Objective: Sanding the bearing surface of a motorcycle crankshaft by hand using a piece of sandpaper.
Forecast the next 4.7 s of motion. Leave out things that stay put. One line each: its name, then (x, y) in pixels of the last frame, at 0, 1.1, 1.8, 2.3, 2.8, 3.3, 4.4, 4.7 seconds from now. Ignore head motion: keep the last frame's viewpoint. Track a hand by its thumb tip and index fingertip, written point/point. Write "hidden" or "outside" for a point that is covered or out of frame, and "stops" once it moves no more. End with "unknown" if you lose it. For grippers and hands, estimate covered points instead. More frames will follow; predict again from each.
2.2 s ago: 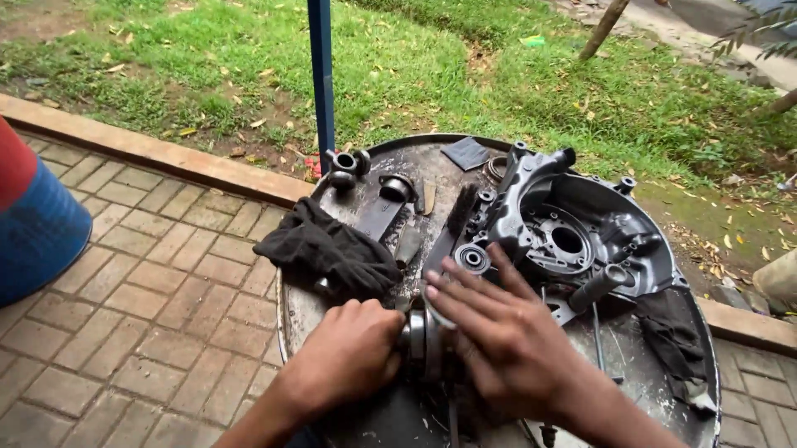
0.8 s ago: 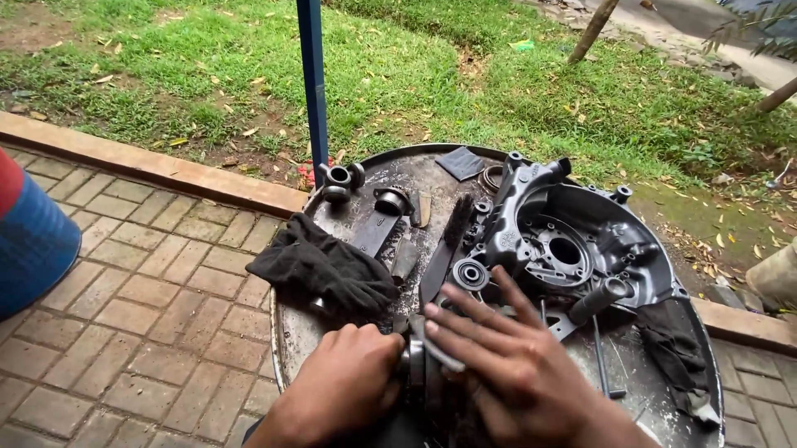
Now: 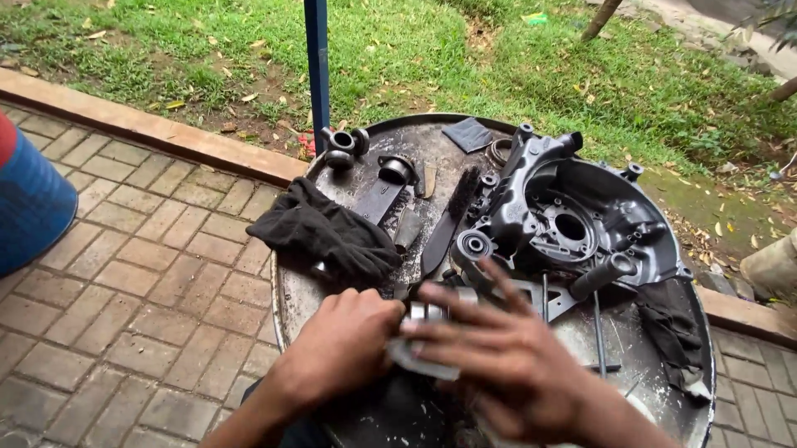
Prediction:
steel crankshaft with connecting rod: (441, 330) (438, 341) (445, 315) (451, 313) (455, 334) (451, 334) (449, 344) (450, 343)
folded grey sandpaper piece: (423, 357) (443, 323) (410, 340) (419, 326) (431, 320) (417, 356) (433, 311) (437, 295)
left hand: (383, 341)/(386, 333) (410, 348)/(392, 336) (397, 339)/(396, 332) (403, 329)/(400, 327) (412, 334)/(416, 320) (413, 338)/(394, 337) (415, 342)/(407, 335) (414, 340)/(400, 336)
right hand: (456, 368)/(410, 354) (476, 351)/(428, 299) (427, 364)/(407, 329) (428, 358)/(433, 260) (437, 341)/(432, 288) (432, 382)/(422, 286) (439, 329)/(424, 306) (444, 305)/(462, 328)

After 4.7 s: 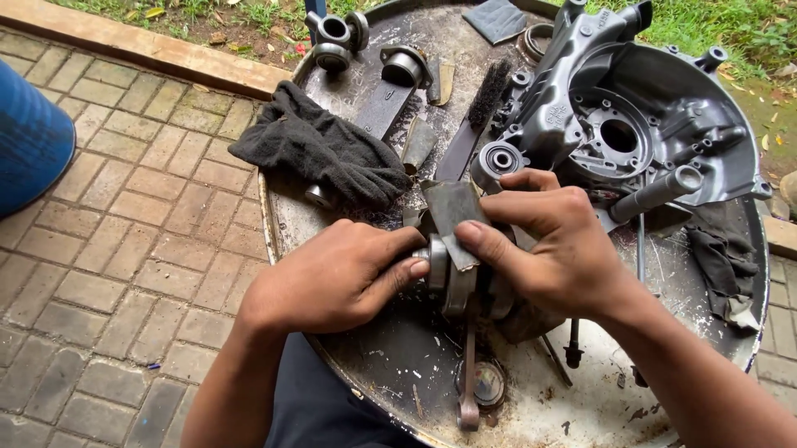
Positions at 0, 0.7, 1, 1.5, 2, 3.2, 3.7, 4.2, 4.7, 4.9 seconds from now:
folded grey sandpaper piece: (455, 219) (433, 291) (436, 288) (451, 232) (433, 290) (524, 221) (543, 227) (532, 218) (500, 291) (497, 277)
left hand: (426, 271)/(410, 266) (413, 279)/(429, 259) (413, 279)/(432, 254) (431, 279)/(426, 271) (419, 275)/(414, 270) (435, 274)/(436, 256) (435, 275)/(434, 254) (434, 275)/(436, 258) stops
right hand: (463, 231)/(484, 258) (452, 318)/(431, 221) (455, 308)/(435, 214) (480, 239)/(453, 229) (465, 284)/(442, 225) (558, 214)/(545, 207) (525, 283)/(527, 237) (534, 240)/(532, 207) (536, 329)/(491, 303) (533, 352)/(479, 321)

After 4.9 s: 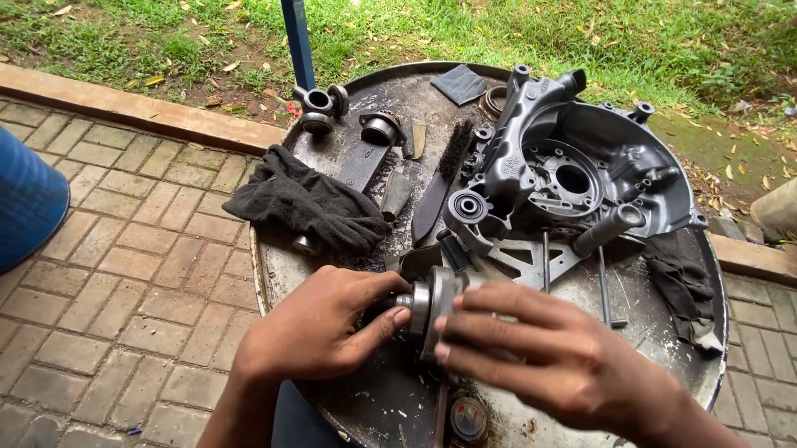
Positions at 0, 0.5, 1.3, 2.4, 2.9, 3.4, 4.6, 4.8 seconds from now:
folded grey sandpaper piece: (458, 311) (457, 294) (452, 305) (500, 251) (444, 327) (447, 310) (494, 279) (492, 279)
left hand: (409, 318)/(408, 299) (408, 314)/(403, 303) (407, 315)/(403, 301) (408, 314)/(401, 302) (407, 312)/(390, 309) (407, 315)/(400, 306) (414, 319)/(413, 292) (413, 319)/(414, 291)
right hand: (492, 377)/(445, 353) (466, 371)/(451, 350) (468, 370)/(443, 360) (493, 300)/(492, 295) (446, 334)/(430, 309) (454, 322)/(439, 297) (506, 301)/(493, 274) (504, 304)/(492, 280)

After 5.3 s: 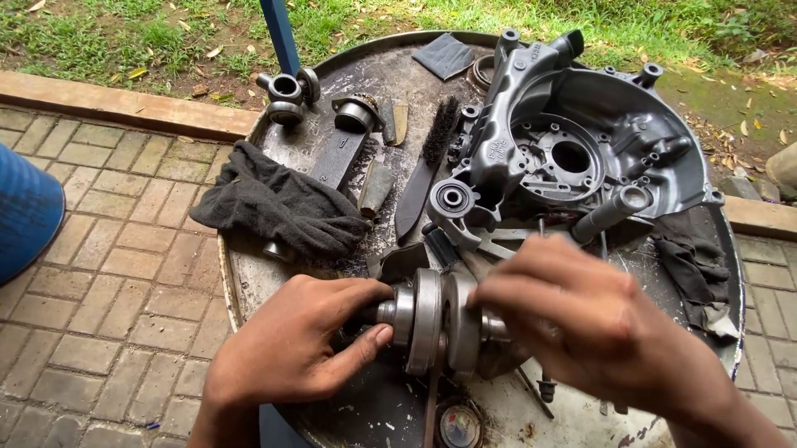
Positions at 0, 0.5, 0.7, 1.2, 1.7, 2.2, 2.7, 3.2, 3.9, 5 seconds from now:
steel crankshaft with connecting rod: (442, 321) (442, 322) (441, 322) (441, 324) (440, 327) (441, 328) (442, 335) (440, 343) (431, 343) (424, 343)
folded grey sandpaper piece: (481, 299) (470, 297) (469, 306) (468, 309) (462, 311) (466, 304) (462, 302) (460, 326) (445, 326) (456, 293)
left hand: (391, 334)/(397, 301) (391, 336)/(395, 298) (391, 337)/(397, 297) (384, 343)/(397, 295) (376, 337)/(395, 296) (378, 341)/(392, 304) (440, 413)/(419, 252) (440, 413)/(430, 282) (435, 404)/(426, 279) (432, 395)/(420, 275)
right hand: (491, 316)/(477, 289) (492, 305)/(477, 291) (486, 321)/(467, 299) (491, 328)/(469, 307) (489, 330)/(468, 305) (480, 316)/(469, 297) (472, 314)/(463, 302) (492, 331)/(470, 317) (474, 374)/(464, 377) (462, 387)/(426, 319)

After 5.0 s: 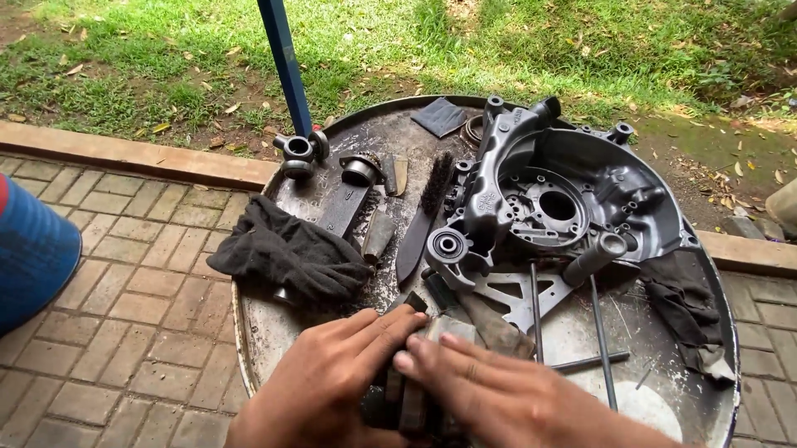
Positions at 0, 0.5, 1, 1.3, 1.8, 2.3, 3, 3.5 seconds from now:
folded grey sandpaper piece: (448, 333) (447, 323) (432, 350) (464, 324) (451, 337) (444, 341) (448, 344) (457, 342)
left hand: (430, 436)/(417, 317) (406, 429)/(415, 311) (416, 438)/(416, 317) (403, 435)/(414, 314) (416, 443)/(427, 322) (414, 445)/(425, 323) stops
right hand: (456, 425)/(421, 358) (474, 411)/(423, 348) outside/(393, 396) outside/(423, 328) (448, 353)/(429, 321) (439, 326)/(436, 312) (433, 365)/(467, 366) (436, 366)/(482, 370)

